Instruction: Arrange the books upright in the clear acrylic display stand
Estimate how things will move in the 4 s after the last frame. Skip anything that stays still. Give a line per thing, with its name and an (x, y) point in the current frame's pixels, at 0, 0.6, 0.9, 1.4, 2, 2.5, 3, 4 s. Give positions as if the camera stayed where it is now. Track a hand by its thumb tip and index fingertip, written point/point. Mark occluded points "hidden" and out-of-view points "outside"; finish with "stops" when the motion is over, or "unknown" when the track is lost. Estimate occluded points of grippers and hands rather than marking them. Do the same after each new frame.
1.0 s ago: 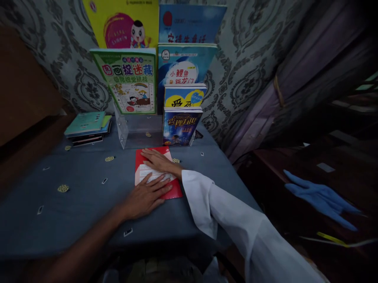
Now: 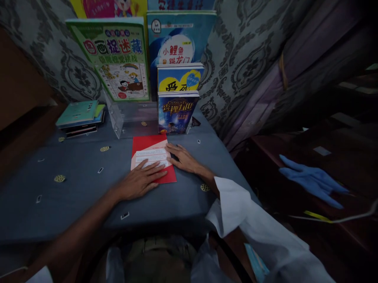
red children's picture book: (153, 159) (153, 159) (152, 158) (152, 159) (152, 161) (147, 185) (144, 198) (149, 157)
left hand: (158, 183)/(167, 171) (164, 187)/(175, 182) (148, 194)/(163, 185) (139, 179)/(146, 167) (140, 150)/(141, 141) (138, 166)/(142, 155) (138, 174)/(142, 162) (129, 165)/(130, 153)
right hand: (167, 157)/(163, 146) (167, 157)/(163, 147) (167, 158)/(163, 147) (167, 158)/(162, 148) (168, 160)/(163, 150) (175, 226)/(165, 184) (164, 214)/(156, 202) (162, 138)/(169, 146)

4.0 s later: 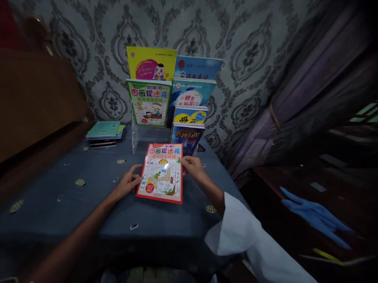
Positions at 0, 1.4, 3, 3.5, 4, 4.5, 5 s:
red children's picture book: (162, 172) (164, 181) (165, 175) (164, 178) stops
left hand: (145, 177)/(144, 167) (156, 166)/(157, 159) (175, 205)/(187, 201) (166, 176)/(170, 170) (155, 166)/(156, 159) (153, 165)/(155, 161) (151, 160)/(153, 157)
right hand: (175, 157)/(180, 165) (170, 165)/(168, 159) (174, 164)/(173, 157) (173, 166)/(173, 158) (163, 180)/(161, 169) (144, 196)/(135, 191) (157, 172)/(154, 163)

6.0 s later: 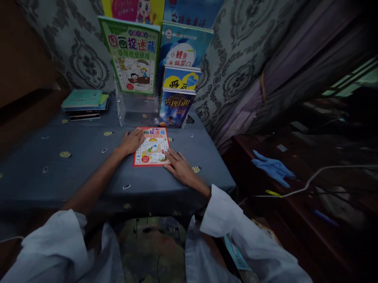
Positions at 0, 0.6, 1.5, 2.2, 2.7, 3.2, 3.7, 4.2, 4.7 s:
red children's picture book: (152, 147) (151, 147) (151, 147) (151, 146) (145, 147) (133, 147) stops
left hand: (145, 138)/(145, 132) (158, 169)/(160, 157) (139, 138)/(139, 138) (140, 139)/(139, 134) (132, 143)/(129, 135) unknown
right hand: (164, 165)/(162, 152) (163, 165)/(162, 153) (163, 165)/(162, 153) (167, 159)/(163, 152) (161, 144)/(156, 143) (149, 143)/(144, 142) stops

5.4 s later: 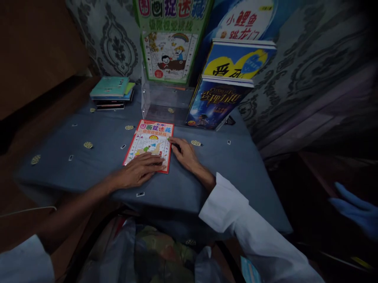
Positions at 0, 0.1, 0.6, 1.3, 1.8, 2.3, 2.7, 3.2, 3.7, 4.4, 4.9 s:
red children's picture book: (150, 145) (150, 146) (153, 146) (151, 146) (151, 146) (154, 150) (172, 159) stops
left hand: (154, 172)/(167, 169) (150, 172)/(163, 169) (143, 156)/(151, 149) (142, 157)/(151, 150) (143, 133)/(145, 127) (149, 134)/(148, 129) (166, 141)/(165, 135) (167, 140)/(168, 134) (182, 143)/(184, 135) (192, 161)/(200, 157) (183, 190)/(201, 190)
right hand: (172, 146)/(166, 139) (172, 147)/(166, 141) (164, 136)/(162, 129) (167, 180)/(158, 169) (166, 182)/(157, 170) (174, 180)/(164, 172) (173, 154)/(167, 147) (191, 144)/(188, 136) (197, 139)/(192, 129) (197, 138)/(192, 131) (194, 143)/(190, 134)

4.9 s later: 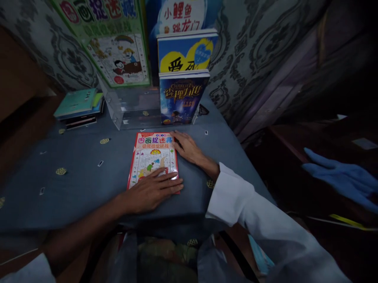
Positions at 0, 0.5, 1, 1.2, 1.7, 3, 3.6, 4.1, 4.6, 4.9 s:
red children's picture book: (154, 162) (152, 152) (154, 153) (153, 154) (154, 154) (150, 154) (151, 154) (151, 160) (148, 136) (152, 154)
left hand: (168, 195)/(185, 190) (167, 179)/(182, 173) (167, 156)/(174, 147) (155, 138)/(159, 132) (140, 135)/(143, 130) (146, 148)/(146, 137) unknown
right hand: (173, 142)/(167, 134) (172, 144)/(165, 138) (172, 144)/(165, 139) (172, 144)/(165, 138) (161, 137)/(157, 132) (171, 182)/(160, 174) (173, 159)/(167, 155) (172, 155)/(168, 148) (175, 130)/(172, 127) (178, 149)/(169, 153)

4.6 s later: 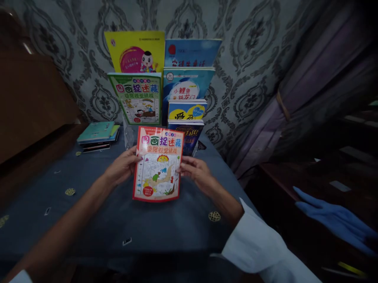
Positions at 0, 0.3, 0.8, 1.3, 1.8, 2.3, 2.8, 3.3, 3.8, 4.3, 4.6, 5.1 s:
red children's picture book: (158, 164) (159, 180) (157, 186) (158, 186) (157, 185) (158, 185) (157, 186) (157, 199) (155, 222) (152, 176) (151, 173) (129, 84)
left hand: (144, 158)/(149, 147) (143, 181)/(148, 178) (142, 189)/(151, 183) (141, 188)/(150, 182) (139, 187)/(149, 176) (147, 183)/(153, 174) (167, 233)/(178, 210) (151, 239)/(157, 203) (128, 264)/(153, 234) (128, 172)/(133, 164) (126, 173)/(132, 162) (100, 83)/(101, 71)
right hand: (180, 161)/(177, 158) (182, 177)/(174, 180) (148, 177)/(139, 168) (171, 170)/(167, 162) (168, 187)/(168, 171) (169, 187)/(168, 171) (170, 188)/(166, 178) (174, 242)/(167, 203) (182, 248)/(170, 230) (179, 185)/(171, 178) (172, 180)/(167, 179) (156, 88)/(150, 85)

